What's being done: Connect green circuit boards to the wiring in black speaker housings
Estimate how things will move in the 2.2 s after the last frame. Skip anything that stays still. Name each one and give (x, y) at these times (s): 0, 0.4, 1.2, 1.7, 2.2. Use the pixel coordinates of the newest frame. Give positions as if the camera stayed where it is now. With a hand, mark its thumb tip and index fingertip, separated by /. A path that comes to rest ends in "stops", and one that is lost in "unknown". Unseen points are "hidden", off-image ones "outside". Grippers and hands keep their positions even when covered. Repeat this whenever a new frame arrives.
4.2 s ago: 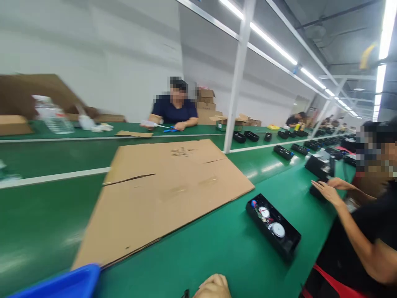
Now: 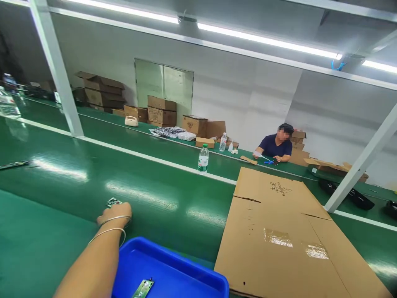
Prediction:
green circuit board: hidden (120, 208) outside outside outside

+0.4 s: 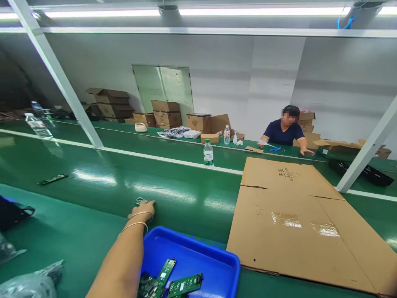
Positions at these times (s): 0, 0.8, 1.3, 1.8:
green circuit board: (141, 202) (210, 293) outside outside
left hand: (159, 203)/(156, 199) outside outside outside

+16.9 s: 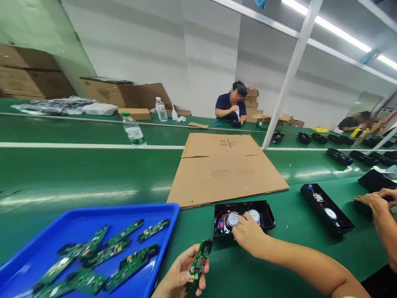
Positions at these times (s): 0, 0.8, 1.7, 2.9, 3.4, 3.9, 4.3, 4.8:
green circuit board: (198, 265) (183, 235) (198, 235) (200, 240) (220, 245) (220, 235) (221, 239) (223, 239)
black speaker housing: (244, 220) (231, 226) stops
left hand: (186, 276)/(202, 252) (189, 241)/(190, 226) (202, 245)/(208, 240) (203, 247)/(202, 230) (227, 247)/(222, 242) (224, 235)/(222, 226) (225, 240)/(225, 231) (225, 240)/(228, 231)
right hand: (234, 234)/(235, 236) (213, 221)/(210, 223) (209, 231)/(200, 231) (227, 213)/(221, 214) (245, 239)/(243, 247) (236, 224)/(234, 228) (236, 230)/(236, 232) (234, 232)/(232, 238)

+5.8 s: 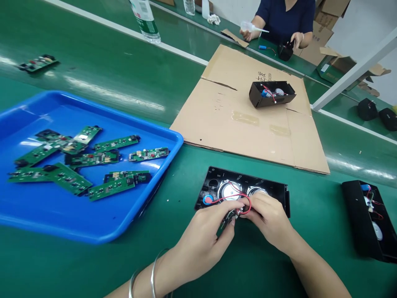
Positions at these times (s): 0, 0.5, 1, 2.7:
green circuit board: (228, 219) (225, 217) (232, 209) (234, 209)
left hand: (230, 218)/(246, 208) (227, 222)/(237, 208) (233, 214)/(238, 199) (236, 214)/(243, 202)
right hand: (242, 211)/(239, 214) (242, 192)/(233, 189) (256, 207)/(253, 210) (247, 211)/(241, 214)

